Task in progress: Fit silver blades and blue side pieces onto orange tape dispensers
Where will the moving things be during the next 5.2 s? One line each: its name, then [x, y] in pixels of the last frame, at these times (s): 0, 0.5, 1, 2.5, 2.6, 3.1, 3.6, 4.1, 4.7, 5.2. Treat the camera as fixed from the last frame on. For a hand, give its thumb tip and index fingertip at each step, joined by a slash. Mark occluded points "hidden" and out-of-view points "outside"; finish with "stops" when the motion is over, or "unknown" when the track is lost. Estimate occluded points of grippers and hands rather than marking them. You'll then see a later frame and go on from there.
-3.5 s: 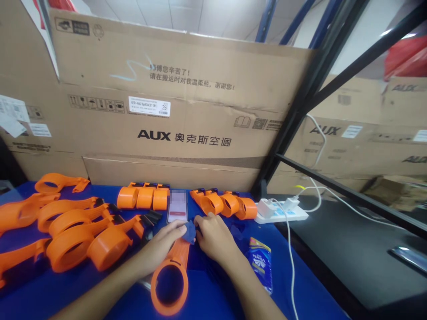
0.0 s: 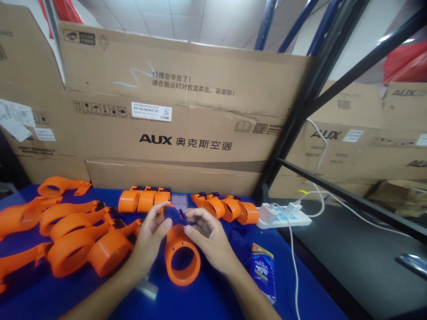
orange tape dispenser: [181, 253] [183, 246] [164, 222] [169, 255] [171, 255] [175, 250] [175, 256] [174, 267] stops
orange tape dispenser: [72, 252] [72, 252] [72, 252] [72, 252] [72, 252] [72, 252] [72, 252] [72, 252] [78, 248] [81, 245]
orange tape dispenser: [61, 213] [61, 213] [61, 213] [61, 213] [61, 213] [61, 213] [61, 213] [61, 213] [71, 211] [62, 210]
translucent blue plastic piece: [183, 216] [187, 216] [187, 231] hidden hidden [215, 238] [202, 217] [176, 239] [220, 221] hidden
left hand: [170, 216]/[166, 201] [169, 220]/[166, 201] [174, 224]/[164, 206] [177, 253]/[183, 228] [179, 254]/[184, 230] [185, 252]/[188, 225] [189, 247]/[194, 213] [170, 218]/[176, 229] [76, 225]/[77, 206] [64, 229]/[63, 217]
right hand: [185, 226]/[188, 216] [185, 226]/[187, 211] [179, 242]/[179, 215] [213, 231]/[214, 224] [216, 232]/[213, 225] [222, 220]/[218, 212] [214, 215]/[219, 218] [195, 221]/[196, 222] [225, 210]/[226, 215] [220, 215]/[219, 217]

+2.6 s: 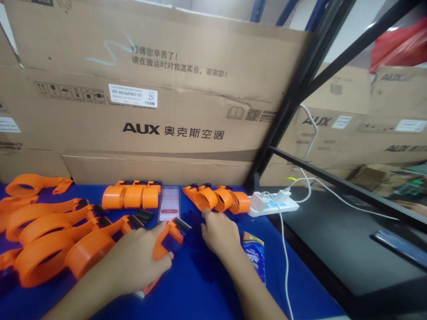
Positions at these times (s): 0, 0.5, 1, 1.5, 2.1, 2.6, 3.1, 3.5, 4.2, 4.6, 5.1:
orange tape dispenser: [162, 249] [166, 243] [166, 250] [165, 261] stops
orange tape dispenser: [92, 249] [92, 249] [92, 249] [92, 249] [92, 249] [92, 249] [92, 249] [70, 244] [78, 167] [92, 187] [78, 215]
orange tape dispenser: [45, 257] [45, 257] [45, 257] [45, 257] [52, 253] [61, 247] [59, 247] [46, 232] [47, 225] [53, 215] [64, 205]
orange tape dispenser: [47, 227] [47, 227] [47, 227] [47, 227] [47, 228] [52, 224] [72, 216] hidden hidden hidden [42, 207]
orange tape dispenser: [31, 215] [31, 215] [31, 215] [31, 215] [42, 212] [33, 212] [20, 215] [18, 208] hidden hidden [15, 211]
translucent blue plastic piece: hidden [207, 229] [192, 210] [163, 236] [212, 212] hidden hidden hidden hidden hidden hidden
left hand: [168, 249]/[173, 224] [175, 247]/[178, 219] [178, 243]/[183, 206] [155, 214]/[164, 225] [47, 228]/[49, 206] [36, 232]/[36, 218] [69, 268]/[88, 227] [55, 253]/[73, 220] [62, 218]/[62, 213] [73, 207]/[66, 206] [24, 185]/[35, 170]
right hand: [208, 223]/[205, 216] [214, 211]/[210, 204] [205, 207]/[210, 209] [183, 215]/[185, 216] [216, 201]/[218, 206] [212, 206]/[211, 208] [113, 259]/[116, 236] [76, 255]/[86, 229] [98, 171]/[93, 165] [98, 182]/[103, 176] [105, 193]/[100, 182]

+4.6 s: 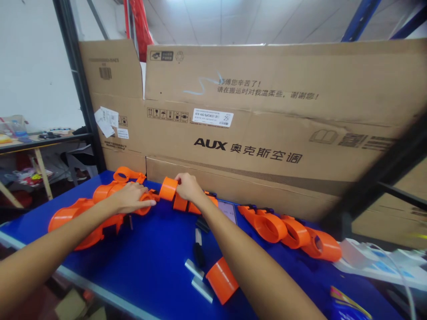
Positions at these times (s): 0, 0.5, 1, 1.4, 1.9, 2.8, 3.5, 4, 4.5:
orange tape dispenser: [223, 279] [223, 279] [223, 279] [223, 279] [223, 279] [223, 279] [242, 278] [161, 230] [149, 244]
orange tape dispenser: [169, 188] [162, 209] stops
orange tape dispenser: [143, 204] [150, 198] stops
orange tape dispenser: [64, 219] [64, 219] [68, 219] [76, 210] [87, 202] [93, 175] [165, 281] [195, 316] [200, 289]
orange tape dispenser: [83, 206] [83, 206] [87, 208] [100, 197] [100, 196] [103, 171] [181, 261] [149, 279] [174, 262]
left hand: [155, 201]/[147, 198] [135, 178]/[137, 168] [111, 192]/[110, 181] [109, 197]/[112, 187] [103, 200]/[102, 185] [100, 178]/[96, 164] [161, 299]/[172, 250] outside/[201, 281] [209, 316]/[199, 256]
right hand: [172, 185]/[174, 181] [177, 196]/[173, 185] [173, 198]/[169, 189] [171, 201]/[166, 193] [173, 202]/[168, 197] [200, 203]/[198, 203] [240, 287]/[238, 267] [160, 241]/[167, 229] [186, 222]/[183, 217]

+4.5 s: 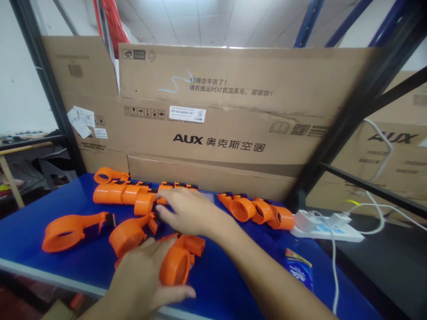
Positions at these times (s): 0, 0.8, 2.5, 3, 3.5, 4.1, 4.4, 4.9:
orange tape dispenser: [177, 264] [197, 268] hidden [202, 263] [195, 256] [197, 255] stops
silver serrated blade: hidden hidden hidden [228, 211] [222, 217] [224, 215] [221, 214] [216, 214]
left hand: [186, 285]/[178, 239] [173, 232]/[177, 229] unknown
right hand: [161, 208]/[160, 205] [216, 242]/[213, 232] [202, 242]/[203, 241] [234, 211]/[232, 215] [226, 214]/[223, 220] [228, 210]/[224, 213] [225, 211]/[220, 212] [221, 214]/[216, 207]

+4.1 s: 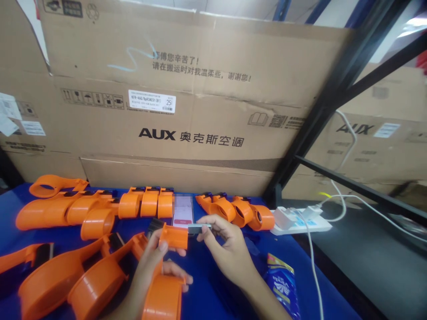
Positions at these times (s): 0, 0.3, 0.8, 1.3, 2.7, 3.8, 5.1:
orange tape dispenser: [164, 289] [165, 287] [168, 288] [168, 289] [169, 302] [174, 302] [174, 302]
silver serrated blade: [198, 228] [195, 228] [188, 229] [175, 227] [183, 249] [176, 239] [171, 236]
left hand: [168, 236]/[172, 239] [167, 232]/[176, 240] [172, 235]/[175, 239] [175, 236]/[176, 244] [171, 264]/[178, 259] [180, 244]/[178, 252] [179, 246]/[174, 251]
right hand: [202, 223]/[198, 225] [199, 224]/[194, 224] [195, 227]/[189, 218] [192, 233]/[183, 238] [168, 234]/[171, 238] [208, 224]/[204, 221] [202, 225]/[201, 217]

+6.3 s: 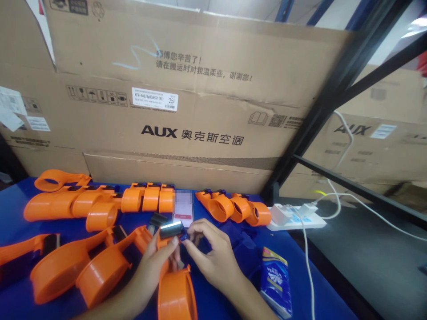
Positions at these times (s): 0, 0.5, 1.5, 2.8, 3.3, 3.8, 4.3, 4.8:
orange tape dispenser: [176, 286] [177, 285] [177, 299] hidden [177, 310] [178, 306] [203, 290] [174, 248]
blue side piece: [185, 234] [176, 226] [187, 254] hidden [172, 248] [169, 245] [172, 247] hidden
translucent blue plastic piece: hidden hidden hidden [209, 241] [212, 231] [205, 241] [199, 248] [201, 260]
left hand: [179, 236]/[175, 236] [174, 232]/[174, 235] [187, 262]/[178, 216] unknown
right hand: [188, 238]/[187, 235] [188, 239]/[179, 230] [190, 241]/[183, 224] [206, 241]/[218, 246] [225, 219]/[217, 214] [204, 239]/[201, 221] [199, 253]/[196, 236] [194, 281]/[196, 234]

